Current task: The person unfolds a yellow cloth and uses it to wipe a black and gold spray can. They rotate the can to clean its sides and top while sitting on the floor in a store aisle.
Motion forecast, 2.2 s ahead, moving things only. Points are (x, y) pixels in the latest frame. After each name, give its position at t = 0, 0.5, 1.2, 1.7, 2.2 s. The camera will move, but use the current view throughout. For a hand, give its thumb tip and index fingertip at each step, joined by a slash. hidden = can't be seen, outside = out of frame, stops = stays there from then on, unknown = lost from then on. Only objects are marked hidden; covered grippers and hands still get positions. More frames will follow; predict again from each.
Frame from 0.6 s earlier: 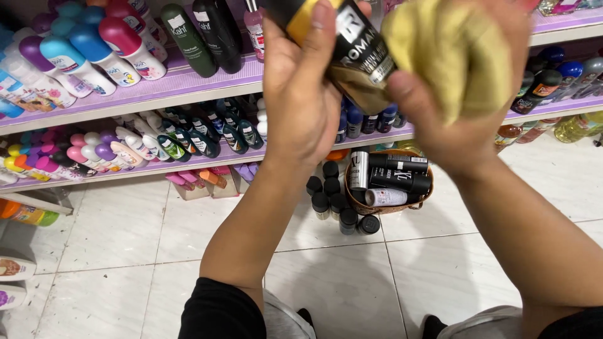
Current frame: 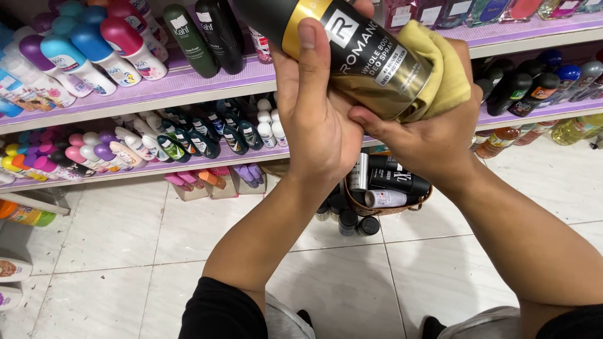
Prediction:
black and gold spray can: (339, 38) (298, 24) (317, 42) (294, 28) (318, 47)
yellow cloth: (441, 71) (422, 72) (416, 110) (424, 87) (408, 119)
left hand: (304, 34)/outside (285, 37)/outside (289, 40)/(291, 5) (237, 29)/outside (314, 60)/(274, 8)
right hand: (357, 114)/(418, 29) (368, 114)/(424, 13) (357, 110)/(382, 110) (363, 112)/(406, 40) (353, 114)/(372, 87)

